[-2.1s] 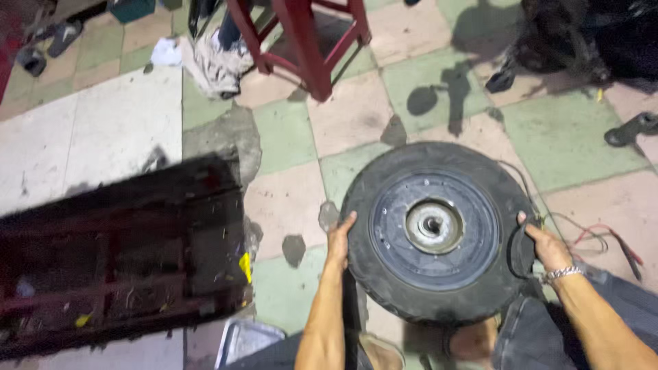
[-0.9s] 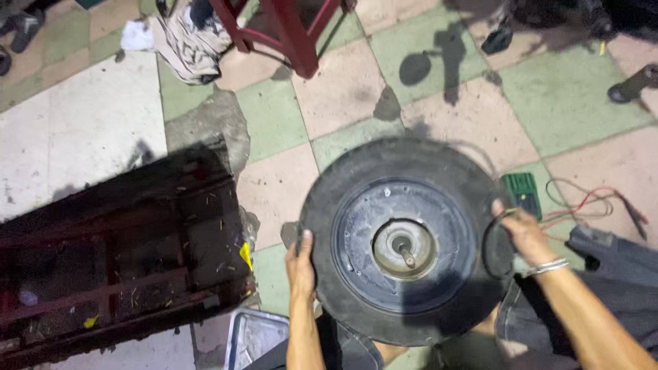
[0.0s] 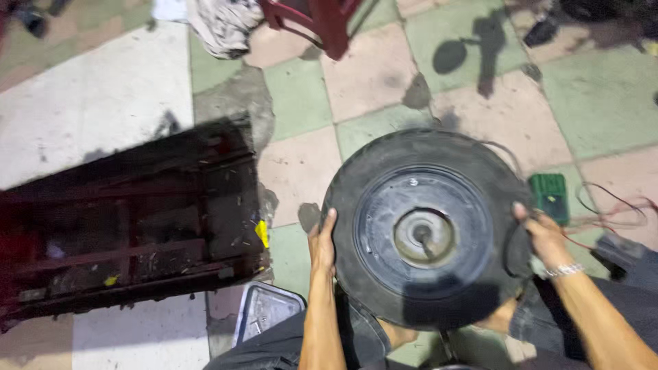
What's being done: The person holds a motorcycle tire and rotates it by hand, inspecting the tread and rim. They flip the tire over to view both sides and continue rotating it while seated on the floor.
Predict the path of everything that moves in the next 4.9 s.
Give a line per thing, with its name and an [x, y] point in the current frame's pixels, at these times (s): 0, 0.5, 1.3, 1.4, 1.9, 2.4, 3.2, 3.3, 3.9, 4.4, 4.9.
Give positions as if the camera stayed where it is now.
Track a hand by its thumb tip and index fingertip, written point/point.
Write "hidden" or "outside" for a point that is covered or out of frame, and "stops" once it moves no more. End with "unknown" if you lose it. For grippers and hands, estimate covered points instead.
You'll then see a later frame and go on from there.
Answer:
black tire wheel with hub motor: [426, 229] [420, 221] [421, 225] [421, 224] [417, 219] [419, 216] [409, 189] [408, 189] [403, 149] [409, 185] [413, 193]
left hand: [333, 207]/[325, 215] [333, 205]/[332, 210] [334, 216]/[330, 214] [334, 218]/[332, 215] [331, 208]/[325, 213] [332, 213]/[334, 211] [326, 165]/[335, 169] [324, 171]/[335, 177] [314, 129]/[331, 149] [321, 171]/[332, 177] [334, 166]/[339, 173]
right hand: [518, 202]/[515, 204] [509, 204]/[503, 210] [507, 208]/[497, 206] [509, 211]/[498, 209] [509, 203]/[500, 203] [508, 197]/[501, 203] [473, 144]/[461, 156] [475, 146]/[462, 158] [477, 101]/[470, 123] [481, 144]/[469, 160] [477, 152]/[472, 168]

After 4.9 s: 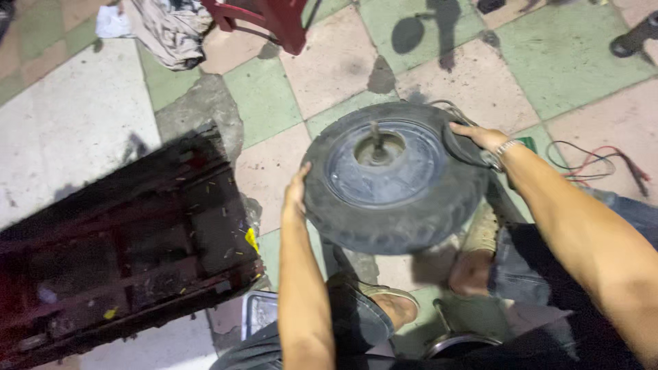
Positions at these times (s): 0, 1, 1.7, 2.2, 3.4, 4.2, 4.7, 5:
black tire wheel with hub motor: [393, 176] [406, 196] stops
left hand: [310, 162]/[317, 168] [296, 212]/[299, 211] [313, 202]/[314, 204] [313, 199]/[314, 204] [314, 199]/[311, 208] [314, 200]/[313, 206] [313, 201]/[313, 204] [314, 206]/[316, 204]
right hand: [447, 125]/[446, 141] [515, 166]/[514, 167] [482, 166]/[476, 167] [487, 163]/[481, 171] stops

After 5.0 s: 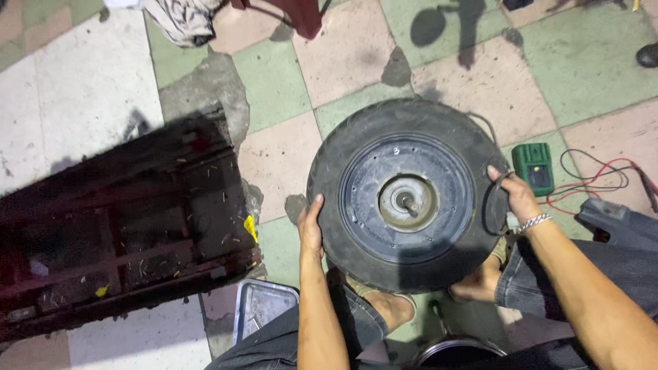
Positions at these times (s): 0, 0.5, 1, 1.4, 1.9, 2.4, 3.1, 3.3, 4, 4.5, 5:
black tire wheel with hub motor: [407, 195] [415, 164] [408, 192] [407, 196] [408, 188] [411, 187] [388, 169] [389, 173] [386, 178] [397, 190] [404, 193]
left hand: [318, 199]/[319, 196] [273, 212]/[280, 199] [315, 192]/[317, 192] [313, 196]/[309, 193] [304, 178]/[312, 180] [322, 175]/[323, 178] [304, 168]/[313, 167] [303, 170]/[314, 170] [301, 179]/[313, 179] [306, 197]/[309, 194] [311, 194]/[303, 198]
right hand: [493, 170]/[488, 179] [562, 158]/[552, 166] [494, 169]/[484, 171] [494, 163]/[494, 163] [508, 148]/[501, 150] [491, 153]/[478, 156] [462, 135]/[453, 139] [463, 138]/[457, 142] [451, 148]/[452, 145] [478, 176]/[475, 168] [491, 172]/[494, 162]

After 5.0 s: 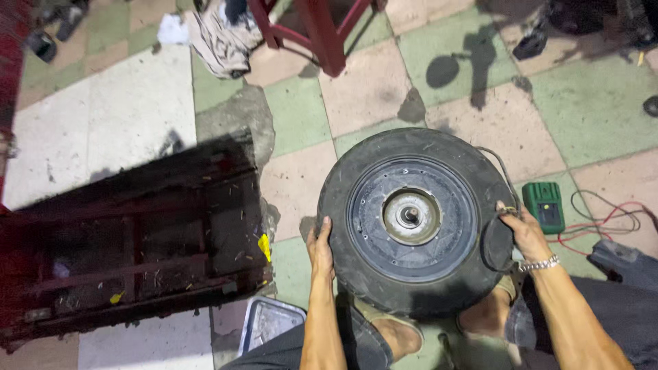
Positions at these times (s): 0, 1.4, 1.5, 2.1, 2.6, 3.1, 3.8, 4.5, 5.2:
black tire wheel with hub motor: [415, 222] [409, 194] [408, 193] [390, 148] [409, 181] [407, 190] [418, 228] [424, 247] [424, 243]
left hand: [326, 217]/[318, 220] [325, 191]/[327, 195] [324, 196]/[328, 198] [308, 132]/[313, 151] [320, 171]/[328, 182] [330, 164]/[333, 181] [336, 203]/[332, 217] [345, 213]/[335, 227] [340, 207]/[332, 223]
right hand: [502, 208]/[505, 198] [467, 146]/[469, 159] [465, 143]/[465, 158] [441, 96]/[446, 122] [450, 125]/[444, 142] [455, 140]/[460, 150] [499, 195]/[517, 202] [508, 230]/[522, 237] [508, 225]/[512, 219]

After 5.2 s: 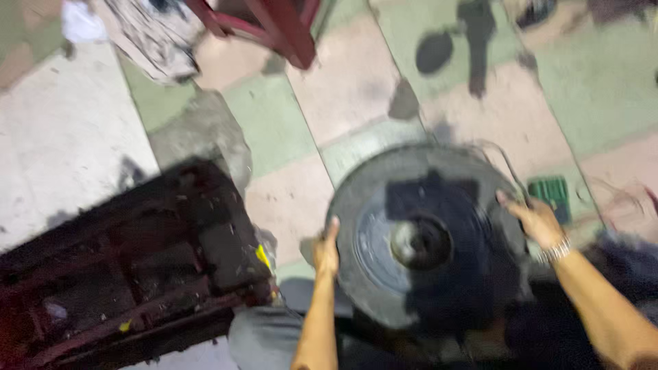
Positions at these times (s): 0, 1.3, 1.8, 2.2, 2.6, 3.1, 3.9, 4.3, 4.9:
black tire wheel with hub motor: [428, 238] [437, 245] [435, 245] [433, 230] [428, 199] [422, 198] [401, 116] [396, 105] [386, 109]
left hand: [338, 220]/[329, 227] [336, 238]/[332, 241] [345, 237]/[334, 239] [342, 214]/[328, 222] [339, 206]/[344, 202] [361, 238]/[350, 237] [299, 143]/[312, 154] [289, 127]/[306, 143] [281, 154]/[301, 156]
right hand: [508, 206]/[511, 196] [526, 204]/[523, 203] [519, 210]/[522, 207] [507, 184]/[509, 183] [499, 143]/[487, 158] [522, 193]/[496, 193] [504, 52]/[478, 80] [498, 34]/[470, 66] [476, 51]/[451, 63]

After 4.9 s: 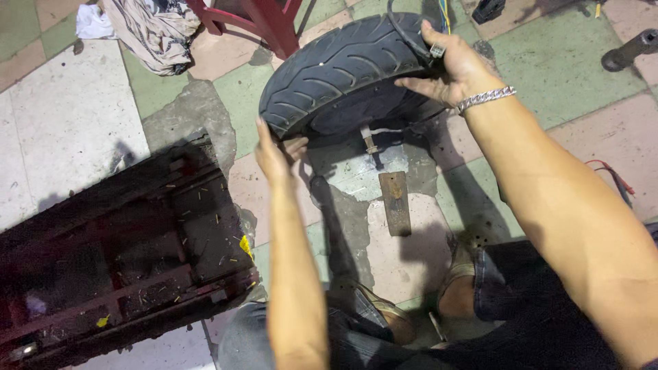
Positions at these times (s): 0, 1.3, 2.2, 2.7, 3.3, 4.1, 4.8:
black tire wheel with hub motor: [353, 80] [345, 87] [380, 178] [383, 179] [390, 203] [389, 209] [385, 208]
flat wooden block: [395, 203] [374, 202] hidden hidden hidden hidden hidden
left hand: [258, 120]/[280, 132] [376, 207]/[385, 206] [293, 174]/[305, 174] [300, 158]/[311, 169] [297, 208]/[305, 210] [327, 221]/[286, 214] [314, 220]/[285, 212]
right hand: [424, 22]/[408, 39] [420, 21]/[400, 40] [453, 165]/[444, 171] [437, 136]/[438, 151] [455, 154]/[454, 155] [461, 161]/[458, 171] [455, 161]/[455, 168]

